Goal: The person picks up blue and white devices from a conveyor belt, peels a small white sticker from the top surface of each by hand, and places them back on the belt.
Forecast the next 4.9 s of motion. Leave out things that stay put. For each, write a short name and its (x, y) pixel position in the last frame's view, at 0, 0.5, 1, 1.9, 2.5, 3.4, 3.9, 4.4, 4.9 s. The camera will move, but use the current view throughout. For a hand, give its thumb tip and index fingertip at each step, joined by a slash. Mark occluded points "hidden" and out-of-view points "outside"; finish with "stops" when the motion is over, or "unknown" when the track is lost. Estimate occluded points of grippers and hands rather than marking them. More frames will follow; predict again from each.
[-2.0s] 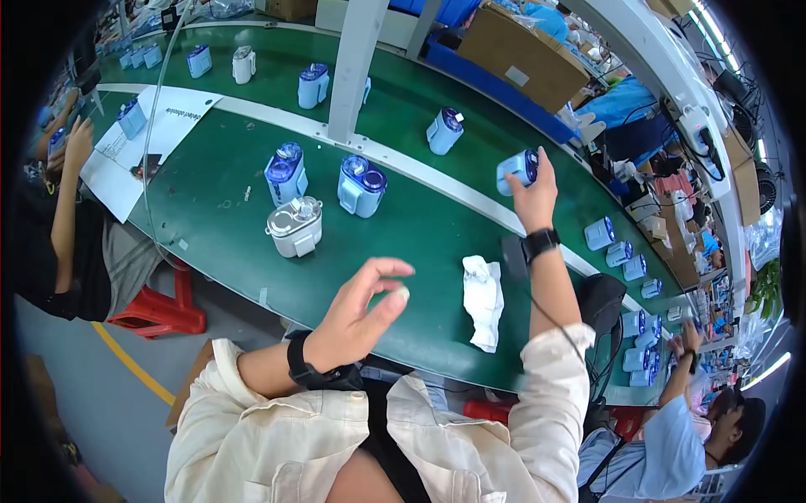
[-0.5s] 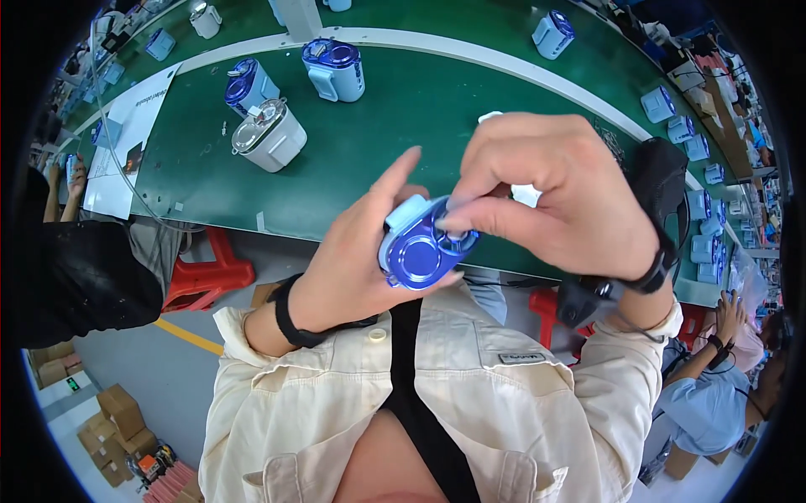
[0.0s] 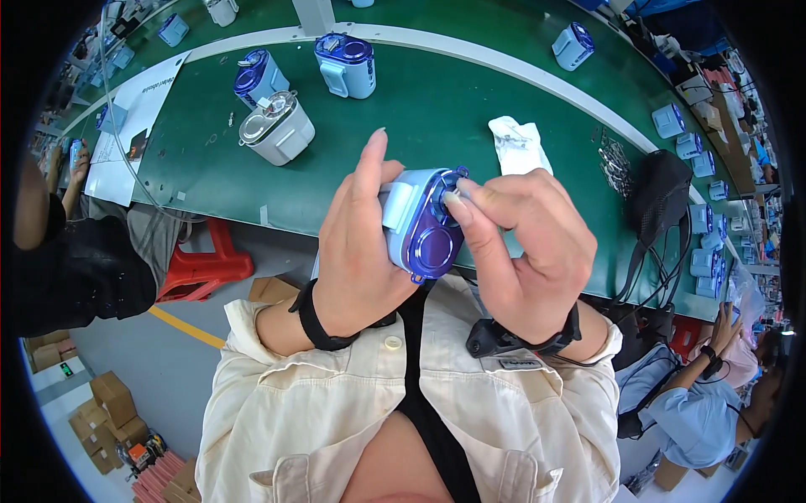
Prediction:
light blue device with dark blue top: (424, 224) (417, 215) (428, 235) (414, 214) (472, 72) (499, 16) stops
white device with silver top: (277, 128) (277, 128) (277, 128) (277, 128) (277, 128) (347, 176) (384, 194) (399, 189) (400, 196)
left hand: (441, 233)/(380, 133) (447, 229)/(375, 135) (449, 246)/(385, 147) (431, 223)/(364, 139) (421, 211)/(332, 117) (372, 173)/(302, 147) (419, 200)/(340, 161) (424, 193)/(356, 152) (429, 206)/(363, 153)
right hand: (462, 204)/(469, 191) (464, 228)/(454, 184) (448, 210)/(403, 169) (437, 190)/(384, 153) (455, 96)/(475, 37) (359, 162)/(363, 139) (407, 166)/(417, 154) (417, 174)/(433, 158) (446, 184)/(447, 162)

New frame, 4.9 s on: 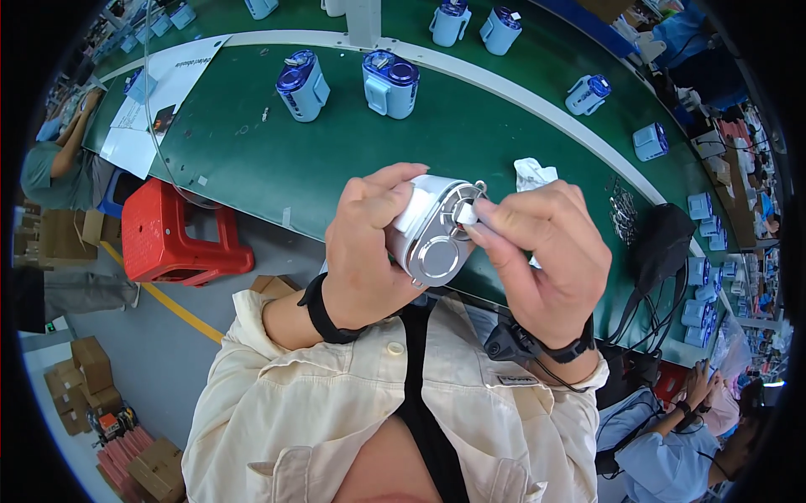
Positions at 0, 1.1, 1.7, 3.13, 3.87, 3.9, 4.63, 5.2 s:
white device with silver top: (435, 230) (434, 245) (432, 363) (448, 351) (452, 329) (452, 328) (442, 310) (431, 294)
left hand: (459, 242)/(412, 187) (460, 274)/(434, 176) (394, 384)/(475, 304) (430, 382)/(484, 293) (446, 343)/(468, 267) (446, 344)/(465, 265) (443, 319)/(444, 251) (439, 320)/(429, 229)
right hand: (483, 228)/(490, 210) (459, 279)/(471, 228) (480, 358)/(480, 339) (476, 377)/(472, 302) (486, 336)/(473, 276) (494, 328)/(475, 270) (480, 323)/(492, 304) (478, 309)/(488, 276)

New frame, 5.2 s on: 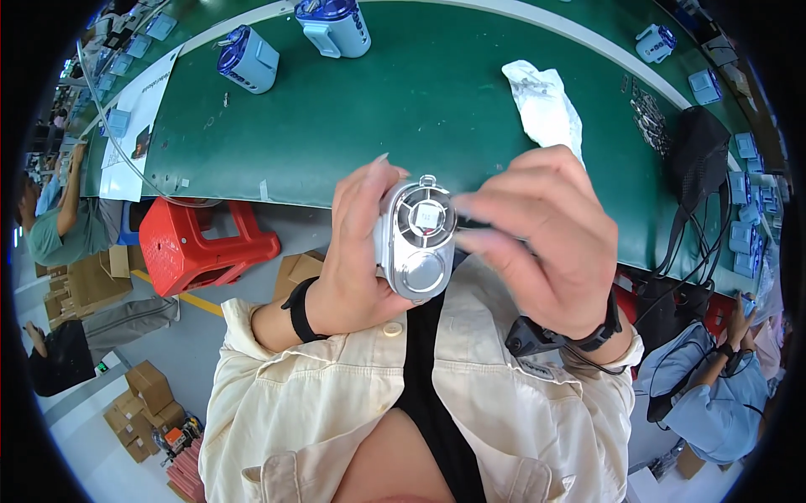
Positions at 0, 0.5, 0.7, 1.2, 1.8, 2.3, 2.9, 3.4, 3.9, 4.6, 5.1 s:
white device with silver top: (417, 239) (453, 161) (522, 99) (622, 33) (692, 55) stops
light blue device with dark blue top: hidden outside outside outside (539, 4) (457, 136) (472, 183) (471, 187) (460, 196) (471, 189) outside
left hand: (439, 268)/(386, 160) (474, 225)/(406, 75) (525, 188)/(468, 16) (465, 121)/(384, 9) (487, 146)/(430, 7) (480, 175)/(398, 40) (496, 238)/(441, 59) (497, 201)/(442, 91) (495, 220)/(436, 86) (500, 218)/(439, 71) (497, 149)/(402, 26)
right hand: (467, 249)/(467, 203) (450, 269)/(471, 116) (504, 153)/outside (611, 12)/outside (575, 65)/outside (486, 143)/(500, 99) (512, 158)/(518, 132) (499, 206)/(511, 145) (496, 221)/(494, 152) (485, 148)/(447, 95) outside

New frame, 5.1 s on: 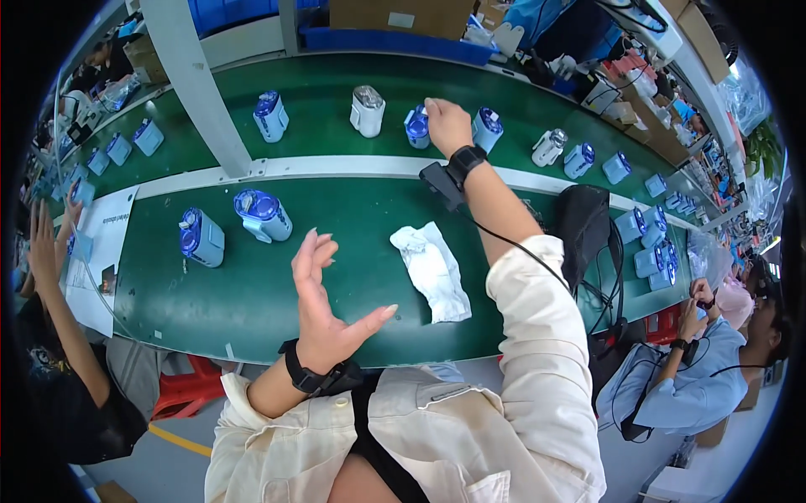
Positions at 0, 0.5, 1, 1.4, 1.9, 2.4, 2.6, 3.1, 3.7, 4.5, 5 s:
light blue device with dark blue top: (419, 126) (429, 148) stops
light blue device with dark blue top: (486, 128) (495, 136) (365, 349) (345, 347) (345, 340) (346, 341) (354, 346) (360, 351) (349, 340) (390, 133) (390, 133)
white device with silver top: (366, 111) (366, 111) (366, 111) (366, 111) (366, 111) (366, 111) (366, 111) (366, 111) (366, 111) (390, 142) (405, 163)
left hand: (391, 312)/(312, 232) (385, 307)/(324, 238) (377, 406)/(372, 298) (377, 379)/(348, 309) (362, 340)/(341, 327) (364, 346)/(344, 335) (378, 349)/(349, 337) (385, 353)/(349, 340) (378, 343)/(338, 326) (368, 318)/(311, 262) (366, 314)/(310, 242)
right hand: (423, 106)/(428, 103) (487, 134)/(514, 103) (409, 346)/(383, 281) (388, 351)/(389, 340) (386, 334)/(384, 318) (371, 322)/(380, 273) (378, 332)/(347, 303) (379, 349)/(355, 305) (370, 335)/(352, 302) (404, 104)/(410, 98) (427, 158)/(435, 103)

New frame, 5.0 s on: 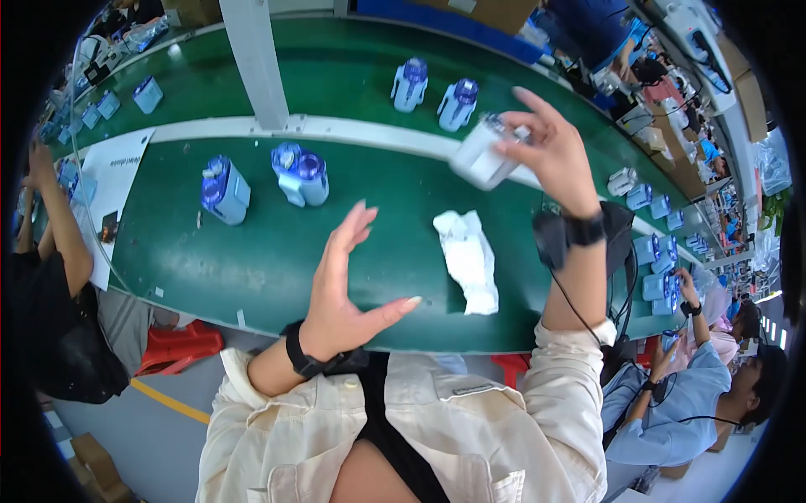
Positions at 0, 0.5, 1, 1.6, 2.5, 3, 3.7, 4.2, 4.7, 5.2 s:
white device with silver top: (489, 151) (401, 352) (419, 367) (418, 355) (413, 340) (406, 348) (419, 82) (434, 104) stops
light blue device with dark blue top: (409, 84) (409, 84) (409, 84) (409, 84) (409, 84) (409, 84) (409, 84) (485, 104) (400, 313) (402, 321)
left hand: (411, 298)/(367, 211) (404, 329)/(370, 269) (409, 328)/(394, 290) (407, 325)/(393, 292) (427, 346)/(391, 284) (415, 336)/(382, 300) (394, 303)/(324, 225) (384, 300)/(331, 226) (419, 346)/(380, 223) (417, 330)/(367, 246)
right hand: (499, 149)/(515, 95) (454, 353)/(458, 309) (446, 338)/(450, 322) (453, 338)/(453, 312) (435, 340)/(435, 270) (415, 340)/(387, 278) (388, 88)/(426, 57) (472, 104)/(508, 73) (435, 330)/(409, 225) (430, 333)/(434, 309)

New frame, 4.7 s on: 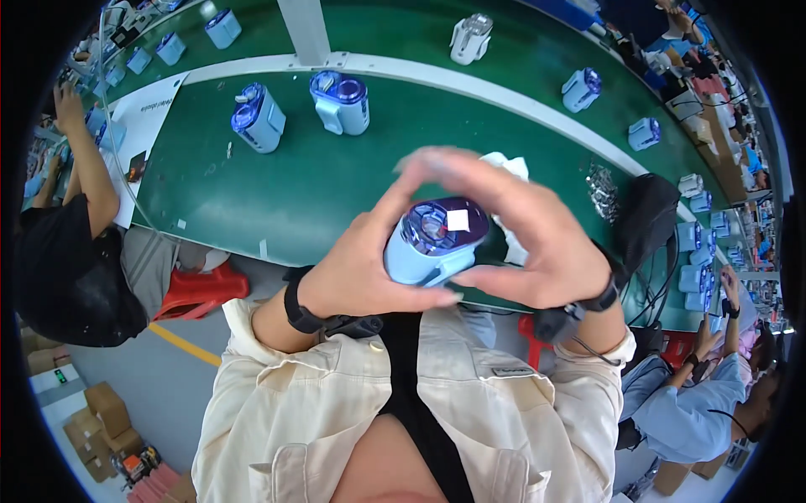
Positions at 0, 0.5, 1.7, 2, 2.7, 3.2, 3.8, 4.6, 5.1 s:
light blue device with dark blue top: (435, 241) (433, 249) (448, 257) (452, 276) (445, 284) (441, 283) (434, 274) (432, 314) (431, 307)
left hand: (451, 294)/(419, 157) (450, 279)/(404, 177) (457, 272)/(429, 193) (456, 275)/(444, 215) (447, 275)/(439, 219) (450, 303)/(434, 205) (454, 327)/(433, 185) (421, 376)/(459, 231) (432, 361)/(449, 230)
right hand: (471, 274)/(451, 144) (466, 276)/(473, 246) (458, 308)/(467, 267) (447, 321)/(458, 194) (440, 313)/(450, 206) (462, 326)/(454, 183) (452, 309)/(440, 244) (462, 346)/(455, 311) (460, 328)/(460, 299)

